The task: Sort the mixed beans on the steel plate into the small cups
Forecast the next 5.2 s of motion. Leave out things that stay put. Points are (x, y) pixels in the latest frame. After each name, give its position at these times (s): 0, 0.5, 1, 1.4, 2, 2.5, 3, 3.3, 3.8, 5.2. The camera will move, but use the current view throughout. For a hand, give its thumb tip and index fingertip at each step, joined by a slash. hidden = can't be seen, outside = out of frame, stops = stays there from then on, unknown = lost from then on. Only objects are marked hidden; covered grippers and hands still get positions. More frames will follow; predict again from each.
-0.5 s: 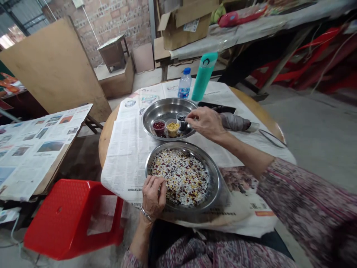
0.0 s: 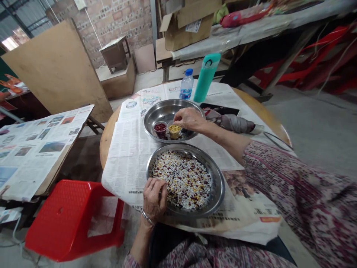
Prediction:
left hand: (164, 186)/(169, 187) (164, 186)/(169, 187) (165, 186)/(169, 187) (164, 186)/(169, 186) (164, 185)/(169, 185) (164, 185)/(168, 185) (165, 186)/(169, 186) (164, 185)/(168, 184) (161, 185)/(163, 179) (161, 184)/(164, 181)
right hand: (175, 123)/(174, 123) (175, 124)/(174, 126) (176, 191)/(176, 194) (178, 163)/(177, 163) (179, 179)/(178, 178) (180, 170)/(178, 169) (184, 174)/(180, 176) (168, 162)/(167, 155) (173, 194)/(169, 188) (169, 201)/(166, 201)

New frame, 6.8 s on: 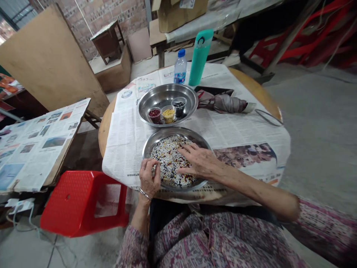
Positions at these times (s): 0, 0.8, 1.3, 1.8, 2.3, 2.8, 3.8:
right hand: (177, 168)/(177, 154) (167, 165)/(164, 156) (181, 157)/(174, 158) (175, 160)/(174, 158) (179, 156)/(173, 158) (186, 169)/(187, 171) (171, 173)/(169, 175)

